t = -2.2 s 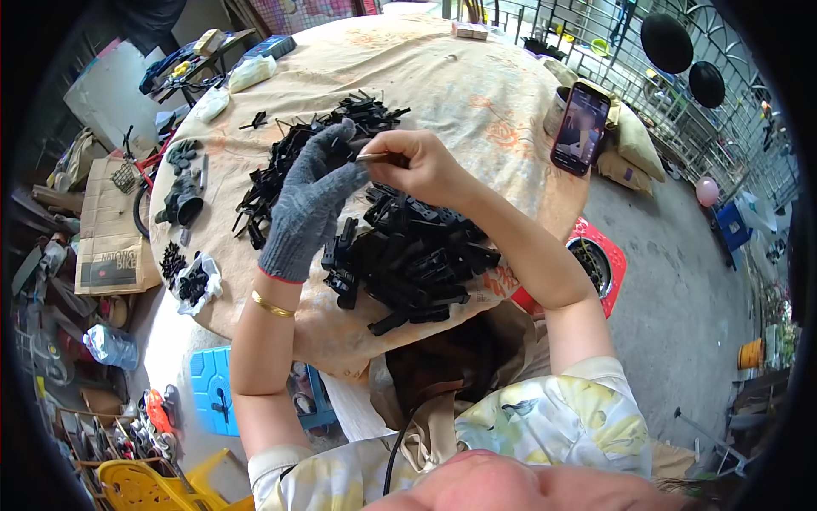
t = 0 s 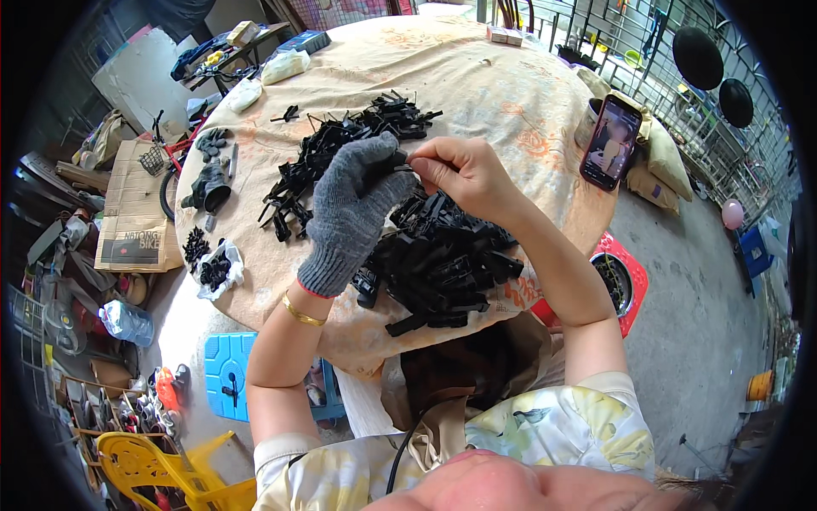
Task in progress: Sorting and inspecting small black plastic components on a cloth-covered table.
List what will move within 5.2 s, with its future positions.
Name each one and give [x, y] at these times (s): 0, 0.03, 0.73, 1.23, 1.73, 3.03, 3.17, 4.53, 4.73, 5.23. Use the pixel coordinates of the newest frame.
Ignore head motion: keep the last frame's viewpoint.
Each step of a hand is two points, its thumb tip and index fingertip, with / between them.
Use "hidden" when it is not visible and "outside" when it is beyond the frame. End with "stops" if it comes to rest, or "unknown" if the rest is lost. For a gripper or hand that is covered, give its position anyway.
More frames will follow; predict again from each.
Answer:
thin metal trimming tool: [408, 166] [408, 166] [469, 173] [436, 134] [427, 160] [424, 149] [427, 161] [412, 177] [476, 171] [425, 143]
small black plastic part: hidden hidden hidden [411, 132] [409, 167] [387, 144] [409, 161] [401, 176] hidden hidden
left hand: [406, 183]/[392, 152] [406, 184]/[392, 154] [390, 172]/[392, 151] [393, 158]/[403, 146] [408, 179]/[407, 163] [372, 152]/[373, 125] [371, 149]/[386, 126] [407, 189]/[402, 159] [398, 195]/[401, 171] [387, 160]/[395, 155]
right hand: [413, 166]/[409, 169] [412, 166]/[409, 170] [439, 142]/[435, 156] [424, 141]/[422, 127] [415, 170]/[402, 153] [414, 169]/[415, 154] [418, 170]/[420, 156] [418, 162]/[408, 171] [445, 137]/[437, 146] [415, 150]/[412, 141]

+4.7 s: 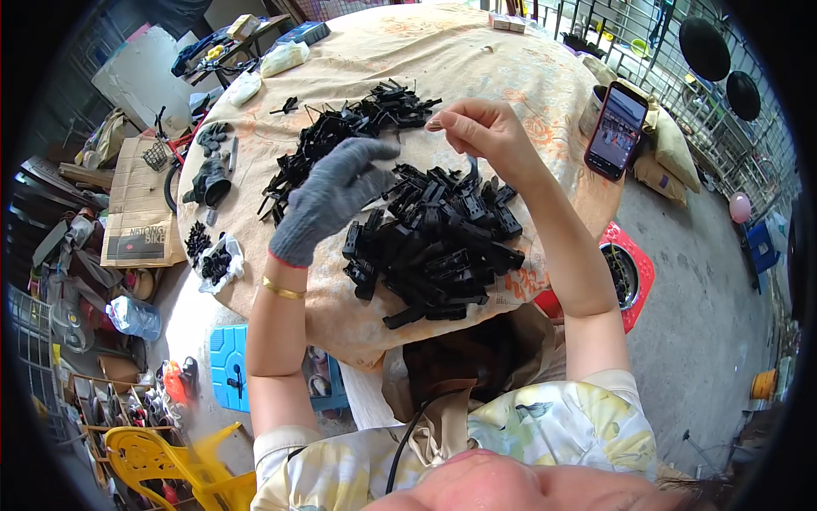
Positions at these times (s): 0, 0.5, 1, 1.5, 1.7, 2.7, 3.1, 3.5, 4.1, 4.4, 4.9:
thin metal trimming tool: [470, 158] [418, 131] [417, 139] [398, 149] [395, 153] [415, 147] [400, 157] [394, 162] [446, 105] [482, 160] [431, 127]
small black plastic part: hidden [390, 133] [400, 154] [384, 145] [381, 151] [394, 151] [385, 151] [378, 167] hidden hidden hidden
small black plastic part: hidden hidden hidden hidden hidden hidden hidden hidden hidden [424, 117] [411, 145]
left hand: [391, 185]/[394, 160] [378, 150]/[386, 145] [395, 171]/[405, 156] [396, 164]/[386, 135] [389, 164]/[381, 145] [394, 166]/[398, 128] [400, 170]/[390, 137] [390, 169]/[382, 148] [421, 105]/[415, 89] [426, 117]/[426, 112] [394, 145]/[407, 131]
right hand: [437, 125]/[429, 134] [408, 139]/[405, 129] [409, 153]/[401, 140] [405, 152]/[401, 155] [399, 157]/[397, 161] [406, 160]/[406, 144] [403, 159]/[397, 168] [398, 161]/[393, 168] [449, 104]/[452, 108] [453, 101]/[454, 100] [419, 141]/[412, 126]

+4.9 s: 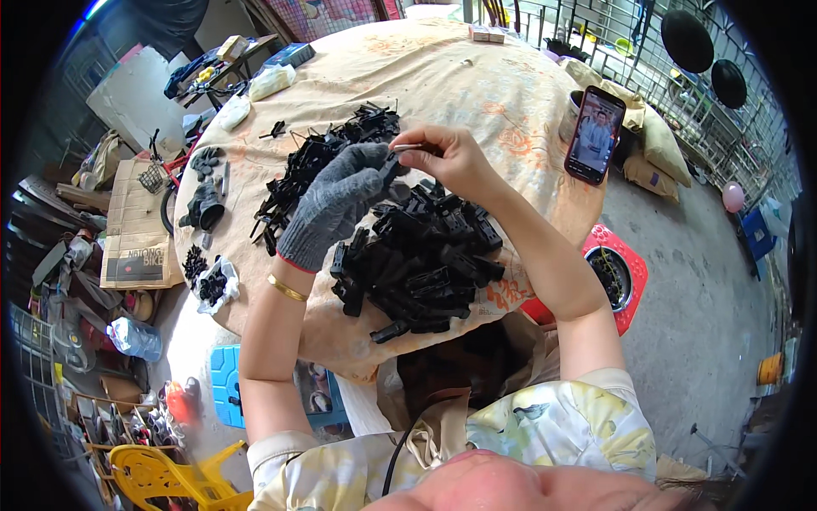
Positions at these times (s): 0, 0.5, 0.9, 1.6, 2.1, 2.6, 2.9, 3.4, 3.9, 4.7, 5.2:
thin metal trimming tool: [411, 147] [385, 166] [387, 166] [390, 173] [383, 173] [379, 181] [455, 169] [415, 154] [391, 174] [379, 176] [379, 177]
small black plastic part: [392, 166] [374, 161] [372, 169] [379, 167] [367, 170] [365, 183] hidden hidden hidden hidden hidden
small black plastic part: hidden hidden hidden hidden hidden hidden hidden hidden [374, 160] [366, 171] [361, 182]
left hand: [373, 168]/[387, 153] [384, 180]/[376, 159] [378, 177]/[373, 160] [369, 174]/[378, 143] [385, 187]/[375, 153] [384, 193]/[376, 168] [383, 194]/[393, 171] [403, 153]/[407, 138] [378, 170]/[372, 133] [379, 186]/[373, 144] [379, 189]/[367, 163]
right hand: [400, 162]/[393, 147] [394, 165]/[394, 164] [387, 169]/[387, 177] [391, 178]/[392, 166] [386, 174]/[383, 176] [383, 177]/[384, 186] [427, 122]/[424, 134] [404, 155]/[403, 149] [382, 186]/[382, 170] [385, 177]/[380, 179] [382, 176]/[374, 184]

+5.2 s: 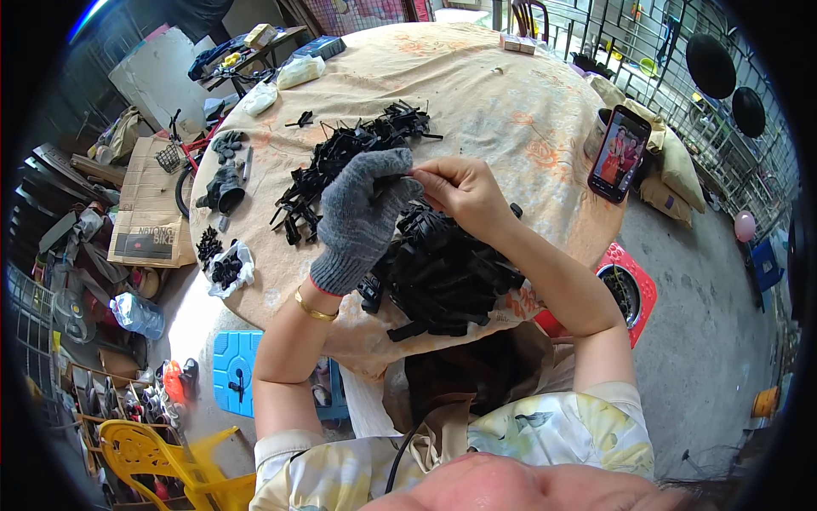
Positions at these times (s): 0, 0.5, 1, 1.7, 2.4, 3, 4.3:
thin metal trimming tool: [411, 176] [434, 154] [438, 172] [411, 182] [441, 138] [448, 137] [417, 174]
small black plastic part: [393, 179] [421, 171] [424, 185] [396, 185] hidden hidden hidden
small black plastic part: hidden hidden hidden hidden hidden [436, 151] [400, 177]
left hand: [411, 188]/[402, 161] [421, 193]/[400, 130] [430, 202]/[426, 193] [413, 188]/[406, 167] [430, 145]/[428, 137] [415, 164]/[423, 150] [417, 185]/[411, 161]
right hand: [414, 176]/[404, 182] [426, 165]/[429, 153] [432, 180]/[420, 171] [418, 177]/[417, 188] [450, 135]/[449, 137] [443, 144]/[431, 139] [420, 172]/[417, 182]

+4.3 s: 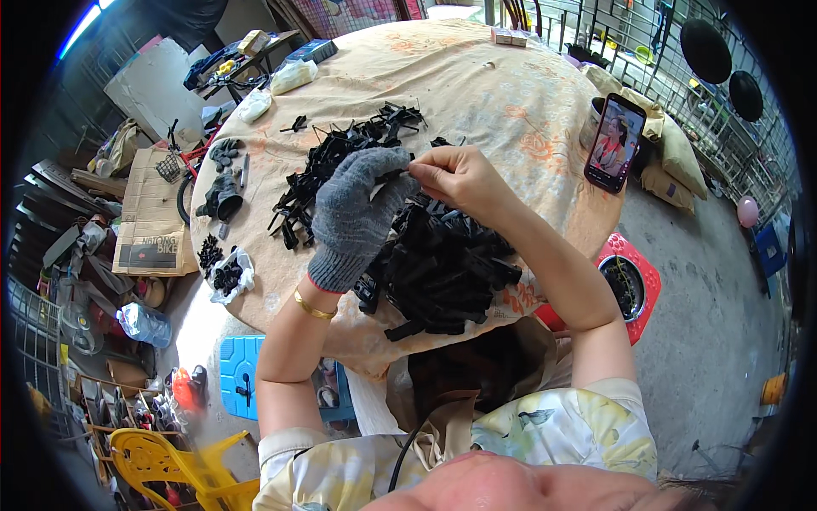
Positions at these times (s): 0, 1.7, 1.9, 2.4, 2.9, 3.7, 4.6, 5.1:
thin metal trimming tool: [407, 172] [404, 173] [405, 175] [442, 163] [420, 160] [402, 174] [438, 165] [409, 167]
small black plastic part: [442, 143] [442, 143] [442, 143] [444, 138] [396, 161] [386, 177] [419, 189] [390, 166]
left hand: [408, 184]/[399, 160] [408, 185]/[395, 160] [409, 184]/[400, 164] [414, 185]/[414, 154] [417, 188]/[405, 138] [405, 182]/[396, 160] [402, 204]/[422, 193] [409, 179]/[398, 161]
right hand: [410, 170]/[408, 181] [412, 174]/[408, 179] [414, 172]/[414, 181] [448, 163]/[444, 156] [406, 178]/[412, 174] [406, 172]/[407, 181] [431, 177]/[421, 164] [418, 168]/[415, 171]

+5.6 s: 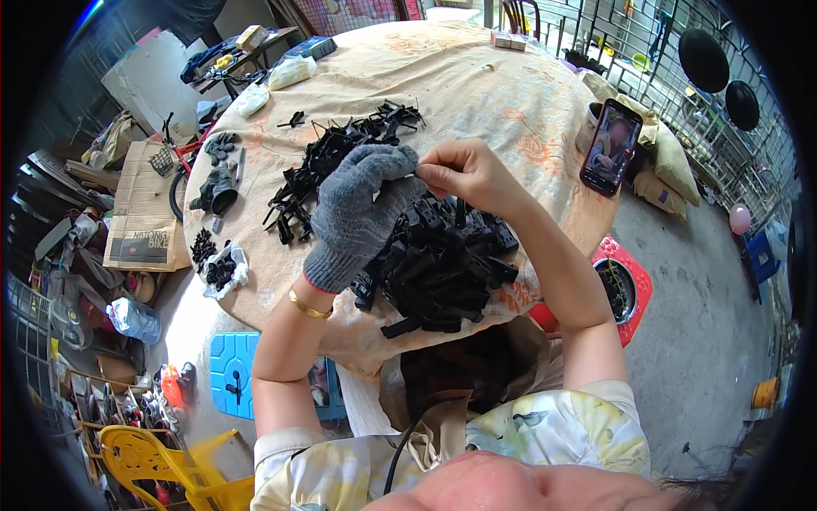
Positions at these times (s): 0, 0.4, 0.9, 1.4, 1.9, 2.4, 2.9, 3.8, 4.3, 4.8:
thin metal trimming tool: [416, 174] [432, 156] [414, 180] [437, 154] [412, 165] [429, 158] [424, 162] [408, 176] [458, 122] [444, 134]
small black plastic part: hidden [406, 157] [397, 152] [408, 160] [397, 167] [382, 149] [402, 168] [391, 178] hidden hidden
left hand: [413, 179]/[408, 163] [409, 161]/[412, 140] [409, 154]/[405, 129] [422, 179]/[409, 134] [408, 174]/[401, 156] [370, 148]/[376, 117] [416, 190]/[412, 144] [410, 185]/[399, 164] [423, 139]/[427, 114] [409, 128]/[411, 114]
right hand: [421, 169]/[421, 181] [432, 146]/[436, 152] [412, 191]/[412, 174] [420, 161]/[426, 164] [414, 164]/[411, 175] [419, 170]/[419, 156] [413, 177]/[421, 164] [409, 175]/[407, 185] [461, 115]/[457, 129] [450, 126]/[449, 129]

